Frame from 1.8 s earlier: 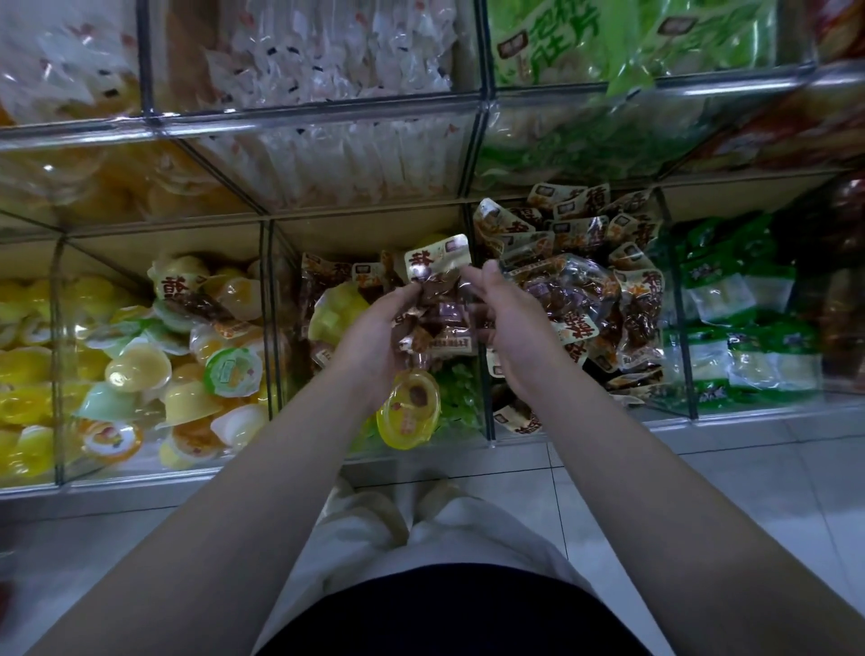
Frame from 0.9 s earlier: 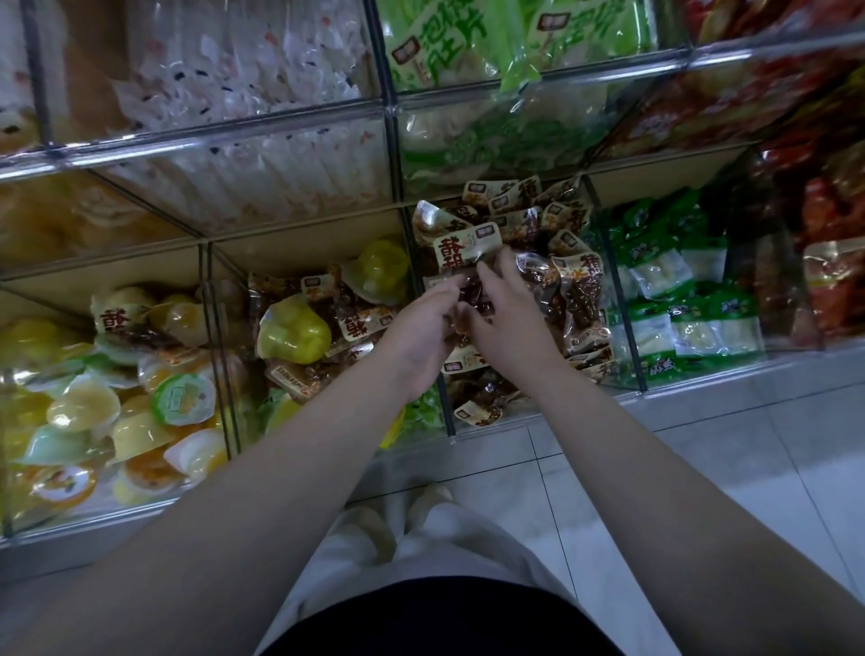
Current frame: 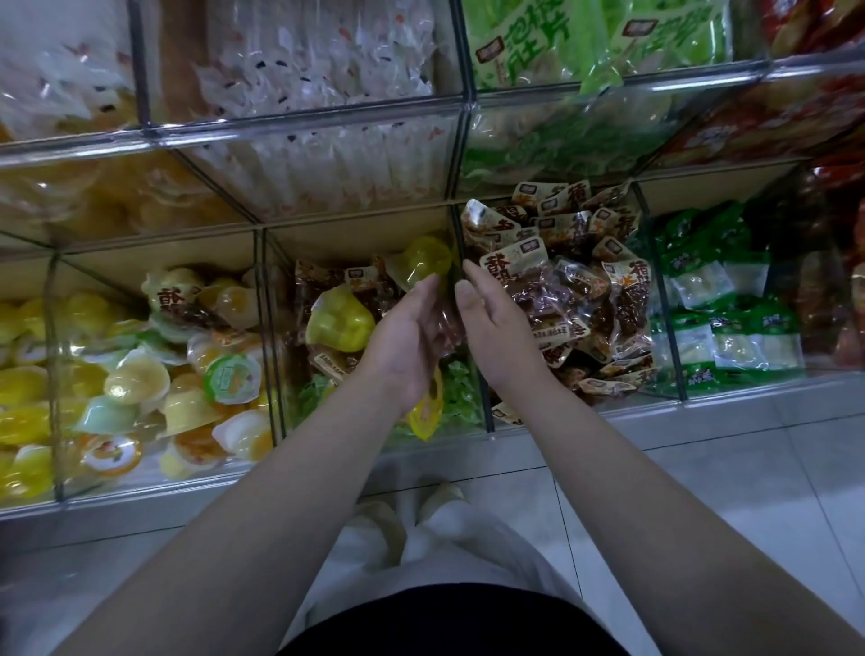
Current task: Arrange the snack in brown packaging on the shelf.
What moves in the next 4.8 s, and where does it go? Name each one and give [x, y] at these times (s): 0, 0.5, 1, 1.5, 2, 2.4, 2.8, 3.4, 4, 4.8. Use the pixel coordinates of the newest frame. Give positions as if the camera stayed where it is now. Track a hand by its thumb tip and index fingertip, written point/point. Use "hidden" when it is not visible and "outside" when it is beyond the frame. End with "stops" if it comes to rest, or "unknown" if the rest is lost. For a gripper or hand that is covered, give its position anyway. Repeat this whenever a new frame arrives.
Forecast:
brown snack packet: [410, 322] [410, 322] [405, 318] [398, 315] [448, 298] [530, 294] [575, 282] [570, 286] [563, 289] [563, 263]
left hand: [431, 283]/[463, 285] [379, 272]/[414, 280] [384, 274]/[412, 279] [371, 267]/[404, 277] [402, 280]/[436, 283] [480, 285]/[514, 291] [543, 289]/[545, 287] [535, 287]/[519, 278] [538, 297]/[519, 271] [550, 305]/[535, 280]
right hand: [458, 285]/[462, 261] [426, 276]/[425, 284] [416, 267]/[419, 289] [424, 280]/[402, 309] [487, 278]/[461, 291] [558, 302]/[547, 286] [599, 306]/[595, 279] [582, 306]/[592, 288] [581, 280]/[590, 290] [560, 274]/[573, 260]

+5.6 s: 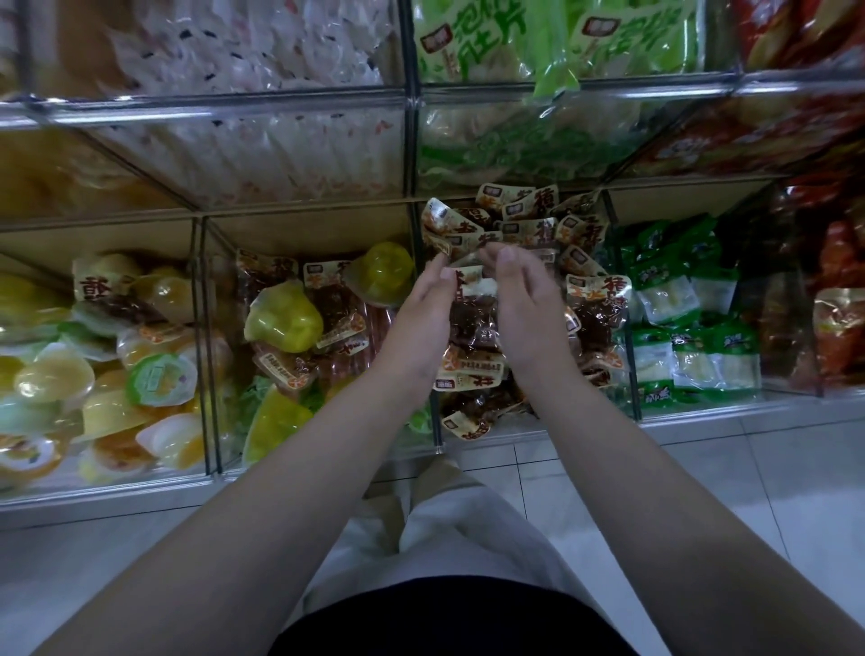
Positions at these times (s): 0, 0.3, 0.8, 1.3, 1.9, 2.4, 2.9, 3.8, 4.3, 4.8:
brown snack packet: [330, 293] [330, 293] [330, 293] [342, 304] [353, 290] [444, 284] [530, 275] [580, 282] [586, 285] [586, 285]
left hand: [451, 267]/[445, 251] [397, 259]/[404, 265] [332, 258]/[353, 275] [316, 262]/[351, 288] [305, 262]/[339, 271] [413, 270]/[436, 280] [525, 275]/[543, 278] [541, 275]/[531, 276] [446, 252]/[467, 251] [343, 263]/[377, 278]
right hand: [501, 253]/[483, 247] [427, 263]/[409, 267] [360, 260]/[363, 278] [335, 302]/[346, 300] [357, 303]/[362, 290] [460, 292]/[465, 285] [543, 292]/[561, 271] [568, 307]/[563, 279] [475, 268]/[461, 259] [382, 267]/[373, 289]

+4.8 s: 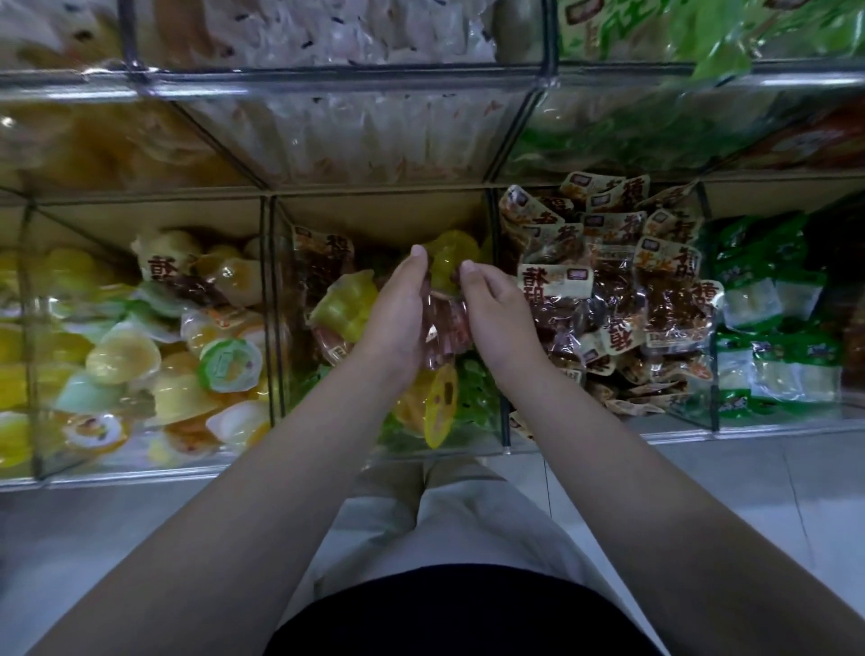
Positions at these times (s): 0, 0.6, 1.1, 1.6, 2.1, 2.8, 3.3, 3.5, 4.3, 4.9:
brown snack packet: [554, 315] [554, 315] [554, 315] [554, 315] [554, 315] [545, 284] [554, 281] [556, 279] [559, 312] [559, 312]
brown snack packet: [384, 339] [401, 336] [430, 310] [470, 282] [569, 275] [606, 320] [630, 301] [623, 292] stops
left hand: [424, 254]/[460, 271] [381, 248]/[409, 269] [394, 265]/[420, 275] [446, 266]/[455, 258] [570, 311]/[570, 268] [537, 361]/[571, 276] [589, 363]/[561, 256] [605, 358]/[569, 253] [575, 246]/[540, 221] [404, 235]/[393, 225]
right hand: [466, 260]/[450, 282] [418, 303]/[416, 306] [431, 263]/[432, 275] [488, 245]/[472, 264] [592, 273]/[597, 259] [633, 309]/[631, 292] [658, 300]/[667, 281] [651, 305]/[660, 274] [628, 247]/[605, 228] [458, 237]/[438, 238]

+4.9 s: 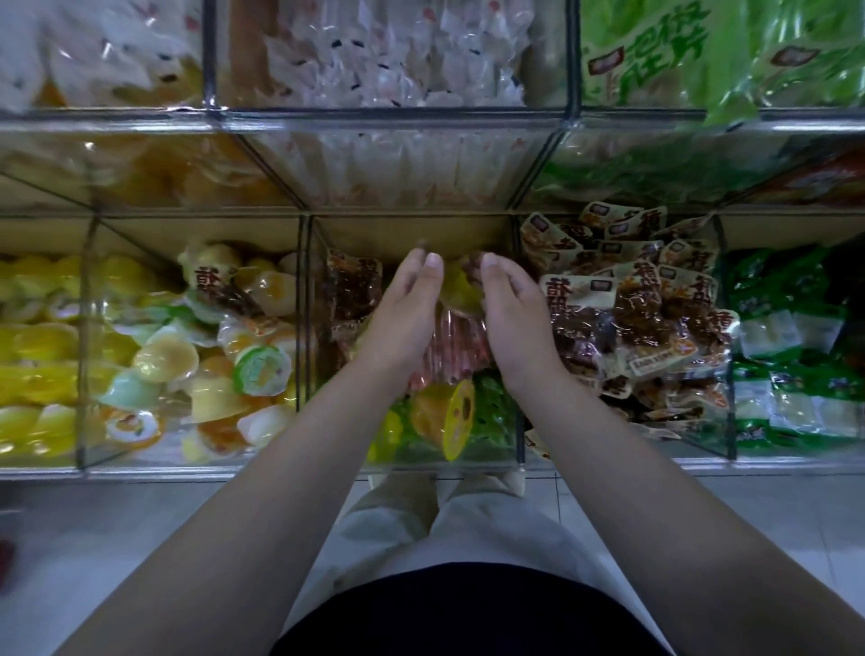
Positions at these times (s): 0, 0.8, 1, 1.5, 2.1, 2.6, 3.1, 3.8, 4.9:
brown snack packet: [354, 292] [354, 292] [366, 284] [381, 292] [423, 268] [507, 282] [606, 293] [620, 313] [616, 314]
left hand: [432, 255]/[421, 245] [353, 248]/[349, 246] [348, 257]/[344, 259] [350, 257]/[361, 283] [374, 251]/[403, 240] [467, 258]/[487, 253] [561, 282]/[585, 270] [596, 297]/[622, 289] [368, 263]/[382, 268]
right hand: [482, 258]/[463, 259] [383, 244]/[388, 251] [370, 257]/[381, 268] [377, 300]/[387, 293] [439, 279]/[428, 272] [541, 264]/[529, 271] [643, 275]/[644, 267] [664, 287]/[659, 274] [428, 274]/[420, 284]

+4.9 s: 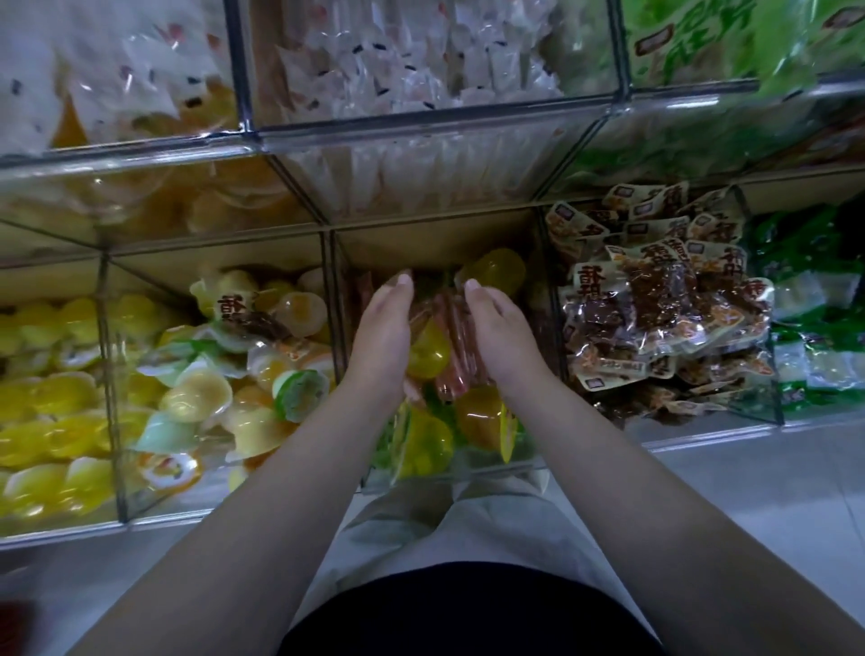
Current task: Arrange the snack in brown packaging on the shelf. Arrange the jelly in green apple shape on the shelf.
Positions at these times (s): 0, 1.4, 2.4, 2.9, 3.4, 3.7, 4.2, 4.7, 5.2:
green apple jelly cup: [300, 392] [300, 392] [300, 392] [277, 397] [184, 385] [95, 406] outside outside outside
left hand: [403, 272]/[412, 276] [359, 321]/[392, 312] [211, 342]/[262, 344] [199, 372]/[243, 370] [101, 419]/[116, 402] outside/[25, 430] outside outside outside
right hand: [467, 277]/[455, 288] [440, 305]/[413, 317] [270, 348]/[276, 364] [256, 389]/[257, 359] [142, 394]/[160, 372] [61, 416]/[40, 412] outside outside outside

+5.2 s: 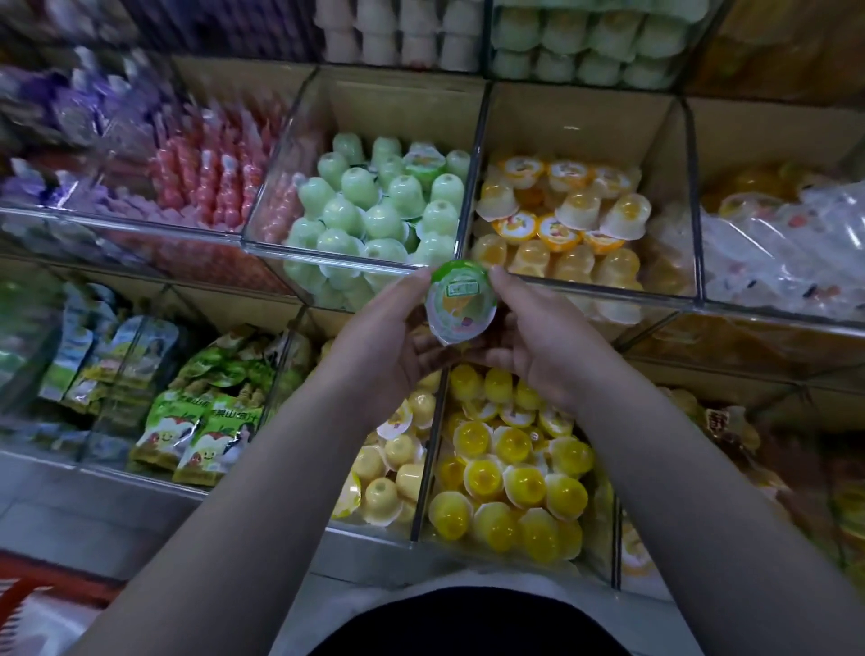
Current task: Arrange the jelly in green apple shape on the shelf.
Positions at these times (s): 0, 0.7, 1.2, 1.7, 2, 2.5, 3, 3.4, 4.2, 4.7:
green apple jelly cup: [461, 302] [406, 230] [403, 186] [409, 224] [409, 224] [408, 228] [418, 220] [419, 217] [411, 217] [411, 217]
left hand: [430, 270]/[461, 277] [372, 196]/[393, 203] [398, 192]/[399, 166] [410, 238]/[414, 192] [409, 242]/[415, 198] [409, 240]/[411, 204] [414, 240]/[419, 193] [404, 229]/[412, 184] [410, 195]/[442, 174] [490, 282]/[521, 268]
right hand: [485, 265]/[459, 286] [426, 190]/[404, 214] [433, 169]/[410, 169] [432, 223]/[422, 194] [424, 231]/[432, 206] [428, 235]/[434, 221] [432, 229]/[431, 206] [425, 213]/[429, 200] [469, 205]/[460, 191] [585, 307]/[554, 288]

